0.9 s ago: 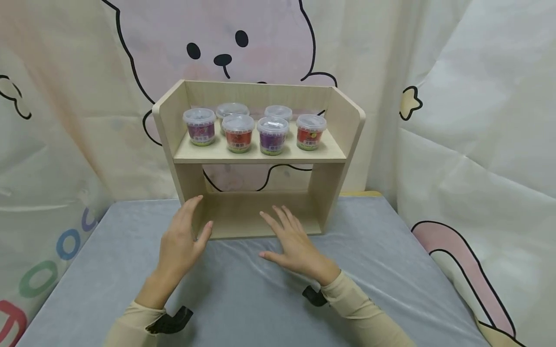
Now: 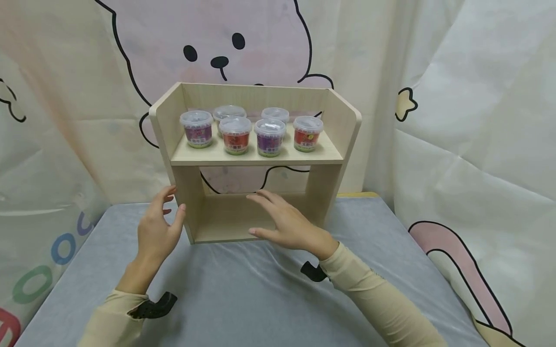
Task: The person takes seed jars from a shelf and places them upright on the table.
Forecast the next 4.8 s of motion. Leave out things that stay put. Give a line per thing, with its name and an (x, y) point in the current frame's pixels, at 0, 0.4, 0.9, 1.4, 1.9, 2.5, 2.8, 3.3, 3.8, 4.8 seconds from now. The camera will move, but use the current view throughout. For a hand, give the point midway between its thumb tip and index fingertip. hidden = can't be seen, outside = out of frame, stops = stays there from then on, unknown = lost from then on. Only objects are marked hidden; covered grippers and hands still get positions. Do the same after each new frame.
red-label seed jar: (235, 136) (235, 136) (235, 136) (235, 136) (235, 136) (236, 134) (231, 137) (230, 139) (232, 139) (227, 171)
left hand: (179, 196) (170, 187) (177, 177) (181, 173) (180, 172) (180, 174) stops
right hand: (251, 214) (246, 199) (243, 182) (243, 160) (246, 138) (241, 121) (239, 122) (235, 127) (238, 128) (235, 163)

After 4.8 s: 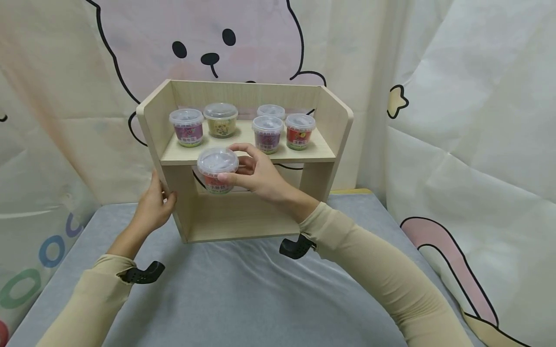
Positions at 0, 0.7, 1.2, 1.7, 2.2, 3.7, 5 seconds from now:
red-label seed jar: (218, 171) (217, 203) (211, 221) (205, 229) (195, 239) (190, 253) (190, 252)
right hand: (226, 163) (226, 199) (218, 218) (212, 227) (202, 238) (201, 248) (242, 219)

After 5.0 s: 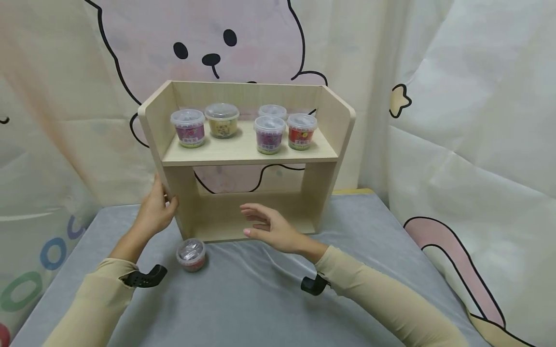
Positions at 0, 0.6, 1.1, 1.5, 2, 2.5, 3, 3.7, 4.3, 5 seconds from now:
purple-label seed jar: (269, 135) (269, 135) (269, 135) (269, 135) (269, 135) (268, 136) (267, 137) (255, 149) (250, 171) (239, 205)
right hand: (244, 220) (268, 182) (291, 146) (294, 128) (282, 123) (275, 122) (272, 125) (262, 138) (257, 163) (245, 202)

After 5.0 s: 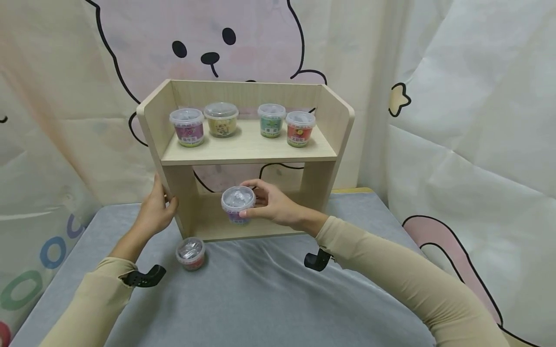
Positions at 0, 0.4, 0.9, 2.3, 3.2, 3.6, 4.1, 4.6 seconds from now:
purple-label seed jar: (238, 204) (234, 212) (228, 223) (220, 249) stops
right hand: (244, 201) (239, 208) (232, 223) (224, 246) (223, 249) (227, 244) (226, 229) (226, 202)

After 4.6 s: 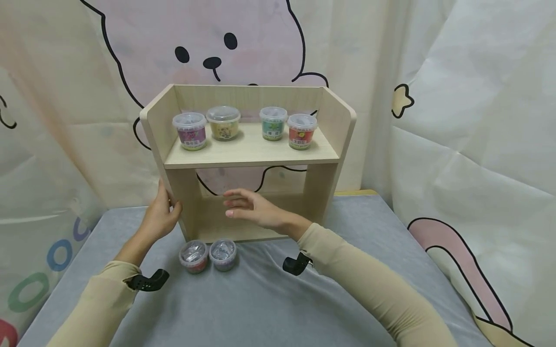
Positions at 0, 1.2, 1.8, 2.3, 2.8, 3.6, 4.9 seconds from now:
purple-label seed jar: (190, 131) (190, 131) (190, 131) (184, 133) (180, 137) (187, 138) (192, 142)
right hand: (228, 205) (218, 133) (205, 118) (196, 117) (185, 125) (193, 128) (196, 132)

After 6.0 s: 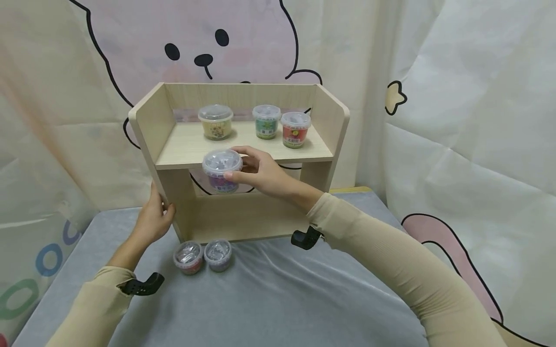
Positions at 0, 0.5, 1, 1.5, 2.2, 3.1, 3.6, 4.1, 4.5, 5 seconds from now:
purple-label seed jar: (222, 171) (236, 187) (245, 206) (249, 222) (247, 242) (247, 250) stops
right hand: (230, 163) (244, 182) (253, 202) (256, 220) (254, 241) (253, 248) (251, 247) (255, 241) (259, 230) (263, 215)

